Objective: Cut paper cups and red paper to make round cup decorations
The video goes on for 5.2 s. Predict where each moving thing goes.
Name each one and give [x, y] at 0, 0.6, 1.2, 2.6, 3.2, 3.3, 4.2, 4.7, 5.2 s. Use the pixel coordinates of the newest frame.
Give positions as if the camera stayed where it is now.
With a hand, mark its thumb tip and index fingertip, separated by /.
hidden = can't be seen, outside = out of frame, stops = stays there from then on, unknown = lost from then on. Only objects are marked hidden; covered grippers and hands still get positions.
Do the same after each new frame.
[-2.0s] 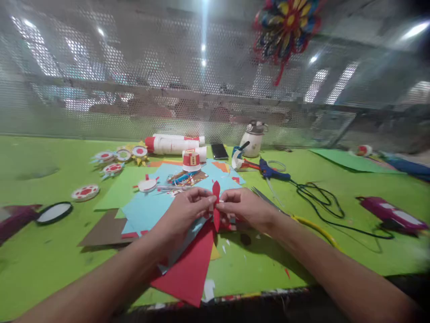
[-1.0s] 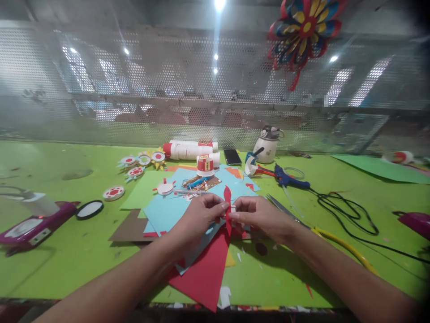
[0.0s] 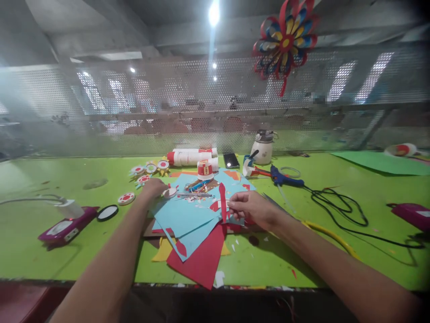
red pointed paper strip: [223, 204] [227, 195] [225, 195] [224, 206] [230, 212] [229, 212] [222, 204] stops
white paper disc with red tabs: [171, 191] [195, 184] [214, 197] [228, 206] [231, 213] [231, 213] [226, 207] stops
left hand: [166, 191]/[163, 189] [188, 184]/[186, 183] [222, 190]/[215, 190] [225, 201]/[220, 194] [228, 208]/[226, 199] [229, 209]/[226, 199] [222, 204]/[219, 194] [221, 202]/[219, 197] [219, 207]/[219, 200]
right hand: [227, 204]/[231, 208] [232, 197]/[234, 200] [227, 196]/[230, 200] [233, 190]/[233, 189] [230, 196]/[233, 199] [229, 197]/[233, 199] [229, 195]/[229, 195] [229, 201]/[229, 199] [229, 203]/[228, 200]

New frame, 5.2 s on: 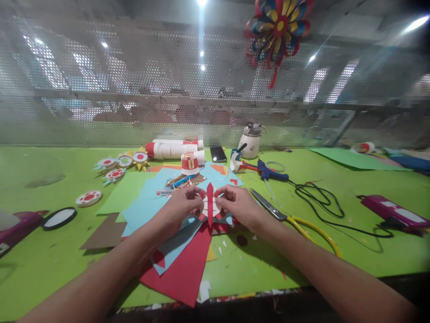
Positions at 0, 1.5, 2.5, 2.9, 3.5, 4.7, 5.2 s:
white paper disc with red tabs: [212, 207] [212, 207] [208, 202] stops
white cup bottom with red flower pattern: [89, 197] [89, 197] [86, 199] [117, 161] [223, 193] [213, 197] [212, 197]
left hand: [204, 207]/[205, 198] [212, 201]/[206, 204] unknown
right hand: [216, 201]/[215, 198] [212, 198]/[214, 196] [73, 205]/[75, 198] [113, 174]/[109, 148] [224, 202]/[218, 183] [215, 206]/[207, 188] [218, 207]/[209, 186]

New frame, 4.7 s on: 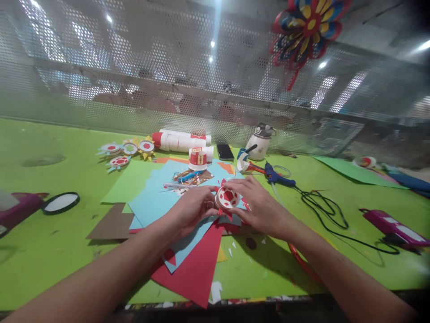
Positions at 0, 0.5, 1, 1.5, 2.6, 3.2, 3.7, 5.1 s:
white paper disc with red tabs: [223, 205] [222, 203] [222, 196] [221, 199] [217, 192] [218, 190] [225, 198] [223, 198]
white cup bottom with red flower pattern: [228, 197] [226, 197] [227, 196] [225, 196] [241, 191] [241, 192] [247, 190] [238, 194]
left hand: [220, 192]/[226, 192] [223, 200]/[227, 191] [224, 193]/[227, 183] [223, 196]/[226, 186] [212, 191]/[215, 184] [214, 187]/[220, 181] [222, 195]/[225, 192] [222, 197]/[229, 191]
right hand: [230, 207]/[223, 188] [232, 208]/[226, 186] [235, 206]/[229, 186] [235, 206]/[224, 188] [243, 193]/[237, 181] [242, 193]/[237, 181] [255, 185]/[241, 180] [239, 204]/[236, 182]

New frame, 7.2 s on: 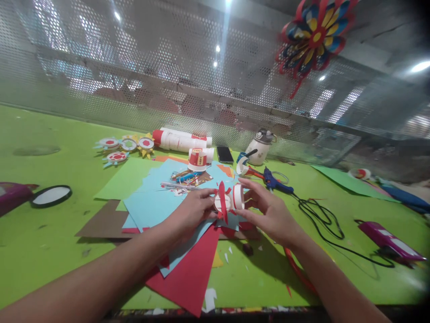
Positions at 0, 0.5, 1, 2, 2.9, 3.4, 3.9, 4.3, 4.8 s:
white paper disc with red tabs: [222, 203] [222, 203] [223, 207] [223, 206] [225, 205] [227, 199] [235, 200] stops
white cup bottom with red flower pattern: [239, 197] [236, 200] [231, 203] [230, 204] [228, 205] [228, 201] [234, 201] stops
left hand: [225, 200]/[230, 195] [224, 202]/[228, 195] [230, 202]/[233, 199] [229, 199]/[235, 194] [233, 205]/[232, 196] [231, 202]/[230, 191] [235, 203]/[236, 189] [235, 205]/[237, 189] [234, 200]/[234, 193]
right hand: [239, 211]/[237, 182] [235, 212]/[236, 186] [231, 215]/[230, 193] [231, 214]/[228, 194] [227, 215]/[225, 195] [240, 201]/[239, 190] [249, 199]/[239, 199] [242, 205]/[236, 199] [236, 207]/[235, 202]

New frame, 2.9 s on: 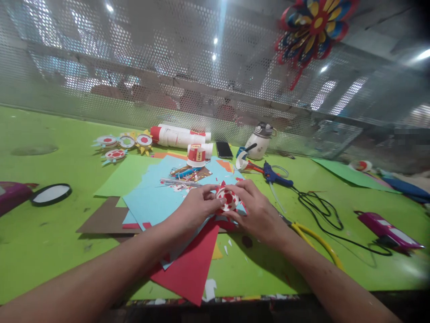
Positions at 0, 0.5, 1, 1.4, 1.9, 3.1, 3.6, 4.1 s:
white paper disc with red tabs: [224, 199] [226, 193] [234, 193] [233, 195] [233, 193] [231, 196] [233, 200] [231, 204]
left hand: [232, 199]/[231, 190] [229, 195]/[228, 185] [234, 197]/[235, 183] [234, 198]/[235, 183] [233, 194]/[232, 187] [234, 197]/[232, 187] [243, 204]/[237, 193] [239, 205]/[234, 191]
right hand: [226, 208]/[224, 189] [238, 194]/[237, 183] [247, 192]/[238, 193] [240, 198]/[234, 193] [235, 201]/[234, 195] [238, 197]/[235, 200] [239, 197]/[240, 199] [239, 196]/[239, 201]

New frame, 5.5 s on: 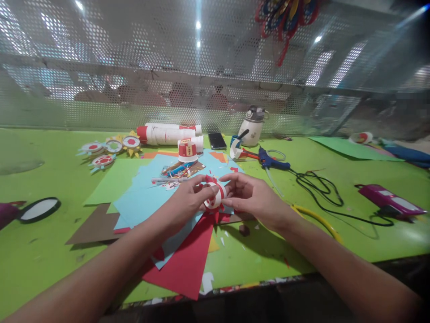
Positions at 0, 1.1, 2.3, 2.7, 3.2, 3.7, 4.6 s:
white cup bottom with red flower pattern: [213, 196] [212, 196] [212, 196] [210, 196] [211, 194] [209, 195] [218, 185]
left hand: [222, 186]/[221, 186] [223, 191]/[221, 191] [225, 199]/[220, 193] [222, 198]/[218, 189] [226, 197]/[220, 191] [224, 197]/[213, 181] [214, 183]/[215, 187]
right hand: [223, 202]/[221, 183] [221, 202]/[219, 184] [221, 205]/[219, 185] [221, 203]/[218, 186] [221, 206]/[217, 185] [219, 207]/[214, 182] [225, 192]/[222, 174]

